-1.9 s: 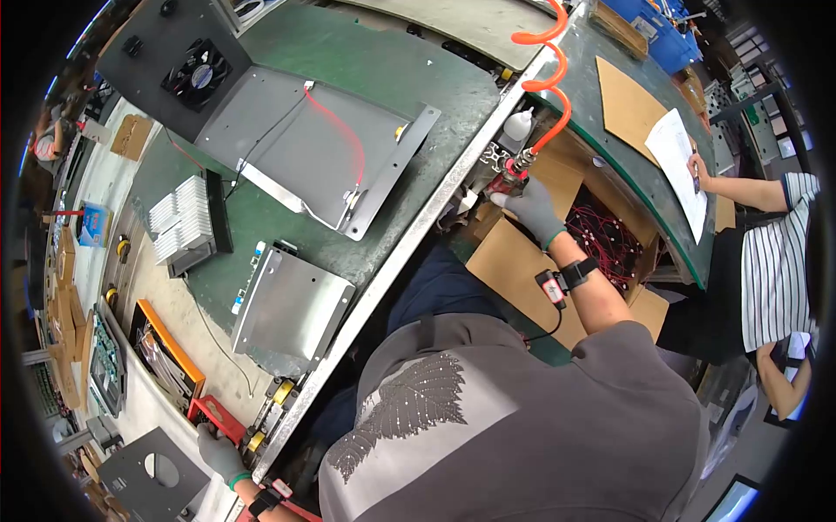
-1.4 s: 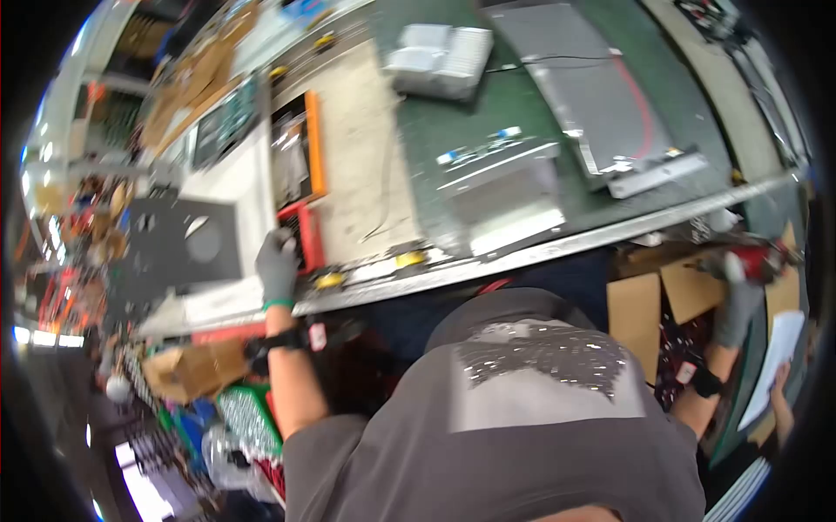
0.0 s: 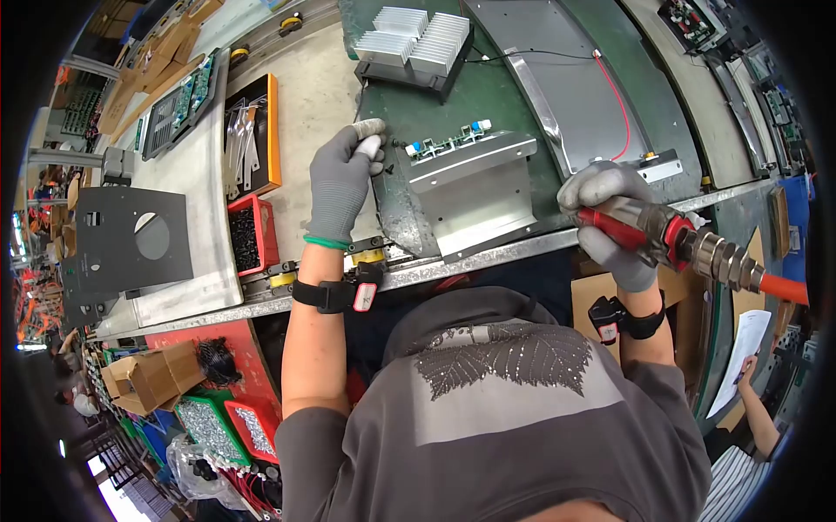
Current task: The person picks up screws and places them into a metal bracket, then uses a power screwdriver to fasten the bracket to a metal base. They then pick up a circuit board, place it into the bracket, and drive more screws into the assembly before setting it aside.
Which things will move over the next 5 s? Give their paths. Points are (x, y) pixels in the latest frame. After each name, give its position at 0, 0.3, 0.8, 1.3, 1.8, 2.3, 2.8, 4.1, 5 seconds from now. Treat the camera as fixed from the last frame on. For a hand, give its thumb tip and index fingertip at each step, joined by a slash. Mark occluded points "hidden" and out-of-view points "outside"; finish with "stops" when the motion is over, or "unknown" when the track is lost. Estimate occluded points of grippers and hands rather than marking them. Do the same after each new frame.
red pneumatic screwdriver: (634, 228) (680, 248) (652, 322) (644, 335) (652, 340) (732, 300) (741, 274) (775, 178) (734, 138)
silver metal bracket with small circuit board: (475, 196) (475, 196) (475, 196) (475, 196) (475, 196) (479, 199) (491, 193) (561, 175) (566, 167)
small black screw: hidden hidden (461, 233) (469, 230) (488, 225) (600, 224) (647, 213) (715, 152) (661, 95)
left hand: (375, 141)/(380, 126) (365, 176)/(378, 182) (438, 211)/(461, 216) (450, 209)/(481, 219) (474, 196)/(501, 211) (441, 187)/(422, 132) (457, 169)/(455, 138) (525, 178)/(515, 159) (530, 159)/(518, 145)
right hand: (584, 234)/(587, 200) (651, 275)/(678, 237) (623, 450)/(668, 376) (586, 453)/(639, 382) (579, 447)/(628, 370) (729, 380)/(751, 320) (757, 306)/(763, 278) unknown

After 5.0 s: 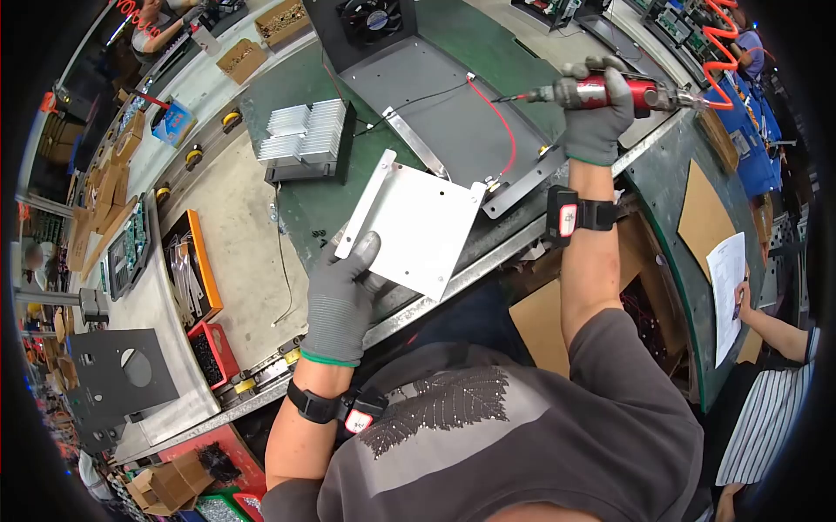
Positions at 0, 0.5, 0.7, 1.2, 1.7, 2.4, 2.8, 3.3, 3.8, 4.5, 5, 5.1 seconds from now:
red pneumatic screwdriver: (602, 93) (542, 127) (506, 130) (408, 153) (407, 145) (383, 137) (184, 213) (205, 236) (229, 276) (139, 296) (198, 254) (191, 255)
silver metal bracket with small circuit board: (415, 226) (348, 267) (311, 291) (288, 338) (264, 304) (275, 307) (252, 318) (245, 321) (243, 338) (250, 329) stops
small black screw: (496, 100) (414, 147) (368, 172) (305, 232) (308, 222) (270, 226) (191, 307) hidden hidden (166, 345) (197, 317) (193, 315)
left hand: (369, 239)/(366, 225) (309, 280)/(307, 261) (276, 298)/(276, 282) (251, 326)/(257, 303) (247, 326)/(251, 305) (264, 341)/(257, 322) (232, 324)/(225, 293) (228, 320)/(230, 291) (224, 313)/(220, 290) (229, 303)/(223, 285) stops
right hand: (613, 77)/(609, 62) (554, 102)/(549, 84) (519, 103)/(519, 76) (420, 128)/(395, 102) (416, 118)/(403, 92) (416, 99)/(377, 48) (137, 185)/(143, 137) (229, 252)/(218, 232) (256, 277)/(242, 262) (152, 310)/(109, 248) (201, 286)/(170, 242) (196, 288)/(166, 245)

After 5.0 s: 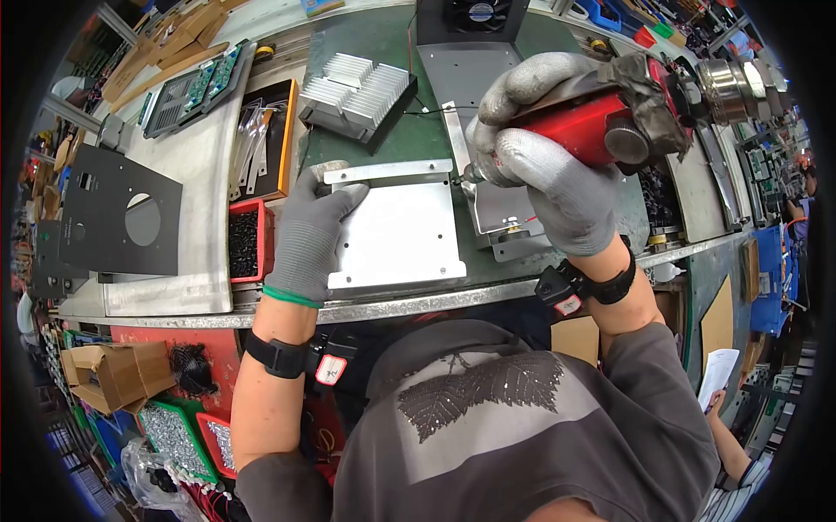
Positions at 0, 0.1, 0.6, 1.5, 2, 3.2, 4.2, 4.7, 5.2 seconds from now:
red pneumatic screwdriver: (581, 128) (575, 123) (545, 122) (506, 93) (605, 218) (433, 417) (469, 361) (383, 175) (344, 180)
silver metal bracket with small circuit board: (396, 227) (397, 228) (396, 229) (395, 230) (412, 246) (412, 246) (412, 246) (405, 232) (386, 237)
small black screw: (455, 180) (452, 175) (434, 184) (427, 194) hidden hidden hidden hidden hidden
small black screw: hidden hidden hidden hidden hidden (340, 265) (290, 329) (277, 244) (277, 231)
left hand: (360, 187)/(348, 172) (360, 187)/(349, 173) (360, 189)/(349, 171) (359, 189)/(347, 171) (377, 231)/(341, 190) (306, 256)/(356, 258) (392, 220)/(359, 175) (381, 203)/(365, 178) (379, 200)/(359, 176)
right hand: (510, 151)/(518, 81) (502, 149)/(509, 77) (472, 153)/(479, 80) (436, 140)/(437, 85) (636, 273)/(659, 153) (362, 404)/(309, 297) (448, 382)/(445, 260) (329, 213)/(316, 132) (302, 204)/(284, 178)

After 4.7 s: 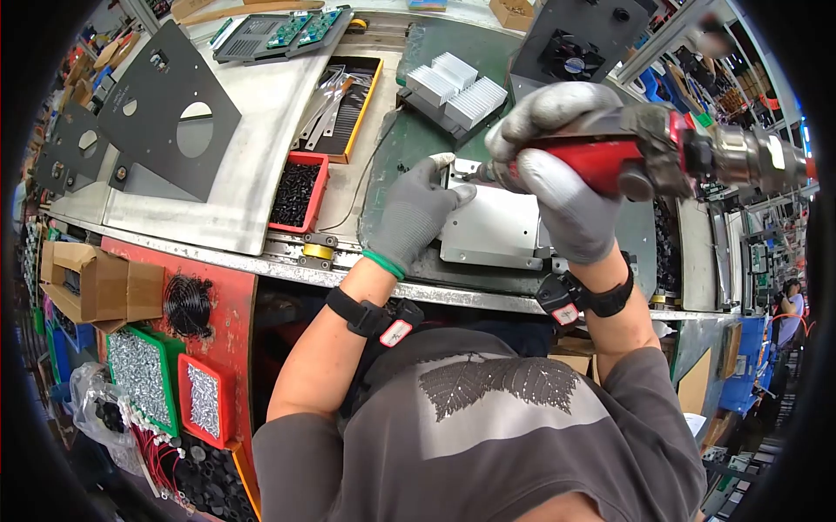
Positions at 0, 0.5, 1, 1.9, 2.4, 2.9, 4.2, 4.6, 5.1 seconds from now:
red pneumatic screwdriver: (588, 159) (526, 152) (511, 147) (649, 171) (643, 159) (635, 170) (716, 273) (709, 273) (711, 292)
silver metal bracket with small circuit board: (494, 222) (478, 220) (477, 225) (515, 205) (521, 203) (524, 206) (608, 254) stops
small black screw: (458, 176) (422, 172) (417, 178) hidden hidden hidden hidden hidden hidden
small black screw: hidden hidden hidden hidden hidden hidden hidden (467, 207) (481, 194)
left hand: (470, 193)/(453, 168) (470, 190)/(448, 164) (471, 191)/(450, 168) (466, 176)/(458, 157) (467, 176)/(458, 160) (466, 178)/(455, 157) (418, 194)/(432, 181) (449, 200)/(472, 197) (461, 192)/(485, 191)
right hand: (527, 168)/(546, 109) (461, 158)/(463, 129) (446, 162)/(466, 127) (600, 171)/(618, 139) (589, 153)/(602, 132) (586, 164)/(602, 144) (692, 292)/(712, 209) (661, 287)/(692, 204) (629, 311)/(673, 246)

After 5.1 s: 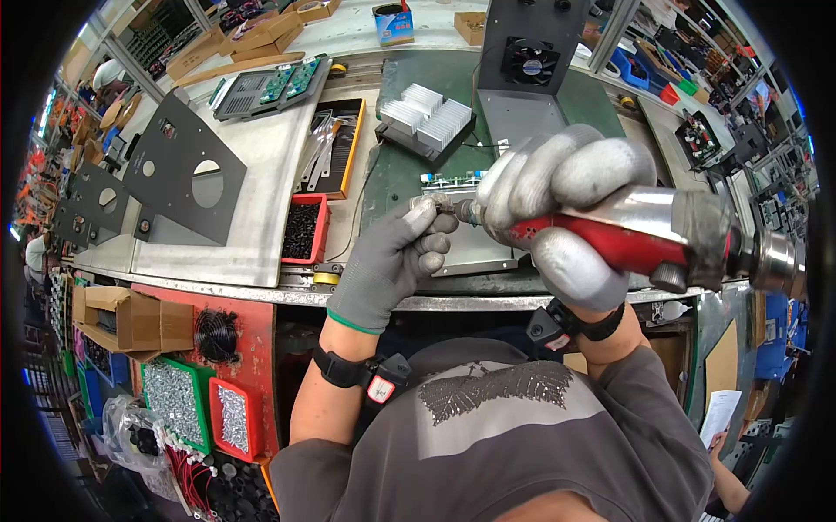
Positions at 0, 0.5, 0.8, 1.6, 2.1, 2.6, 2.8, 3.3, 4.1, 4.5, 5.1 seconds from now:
red pneumatic screwdriver: (607, 232) (625, 217) (634, 210) (645, 134) (575, 163) (555, 168) (554, 177) (558, 170) (561, 181) stops
silver metal bracket with small circuit board: (470, 239) (470, 239) (470, 239) (477, 222) (501, 161) (481, 148) (465, 157) (475, 153) (516, 174) (528, 172) (519, 189)
circuit board module with heatsinks: (426, 124) (426, 124) (426, 124) (426, 124) (426, 124) (426, 124) (424, 117) (395, 79) (337, 243) (349, 258) (405, 266)
small black screw: (438, 205) (446, 198) (452, 190) (543, 203) (597, 276) (571, 286) (565, 294) (565, 298) (564, 303) (565, 303) (558, 305)
left hand: (419, 206)/(443, 202) (426, 188)/(454, 191) (434, 182)/(462, 185) (457, 272)/(459, 252) (477, 223)/(460, 199) (388, 128)/(402, 145) (401, 130)/(404, 147) (380, 79)/(367, 77) (329, 315)/(345, 292) (337, 330)/(357, 311) (407, 229)/(381, 210)
right hand: (516, 268)/(537, 199) (569, 247)/(589, 160) (584, 240)/(611, 154) (629, 133)/(612, 84) (558, 200)/(532, 160) (541, 198)/(518, 176) (538, 197)/(520, 178) (540, 191)/(524, 176) (546, 195)/(531, 182) stops

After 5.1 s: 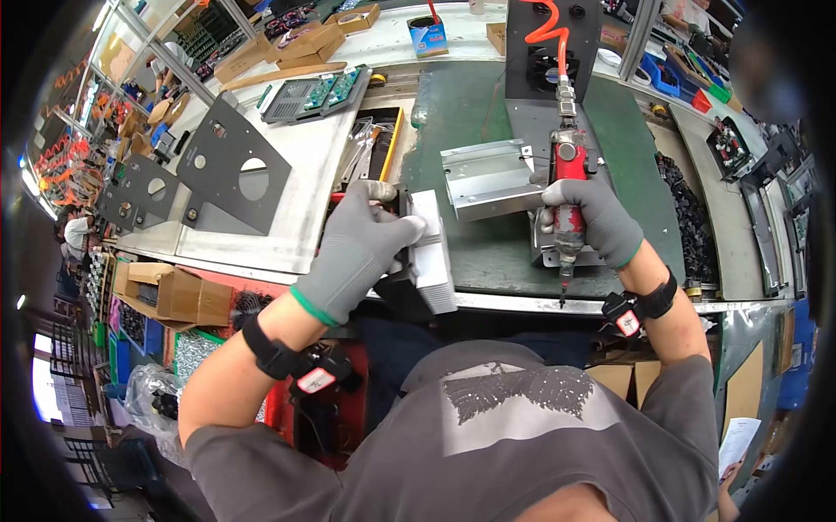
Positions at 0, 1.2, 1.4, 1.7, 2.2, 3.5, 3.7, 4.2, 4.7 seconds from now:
red pneumatic screwdriver: (568, 183) (570, 180) (573, 179) (573, 174) (570, 177) (563, 155) (563, 160) (565, 160) (570, 166)
silver metal bracket with small circuit board: (492, 180) (494, 179) (491, 177) (487, 172) (483, 171) (481, 159) (480, 159) (480, 159) (486, 166)
circuit board module with heatsinks: (415, 254) (439, 243) (439, 242) (439, 238) (439, 241) (448, 236) (446, 239) (458, 236) (489, 233)
small black screw: (562, 303) (559, 302) (552, 302) (545, 291) (539, 294) (537, 273) (535, 275) (533, 274) (547, 290)
left hand: (417, 221)/(398, 205) (455, 300)/(448, 274) (460, 291)/(449, 290) (485, 271)/(475, 266) (387, 231)/(364, 192) (418, 186)/(414, 181) (414, 192)/(412, 183) (416, 217)/(409, 193) (454, 235)/(436, 203)
right hand: (549, 194)/(538, 183) (550, 189)/(542, 180) (552, 186)/(546, 181) (554, 172)/(548, 167) (552, 167)/(545, 162) (546, 140)/(538, 139) (546, 142)/(538, 142) (550, 139)/(541, 140) (555, 153)/(546, 153)

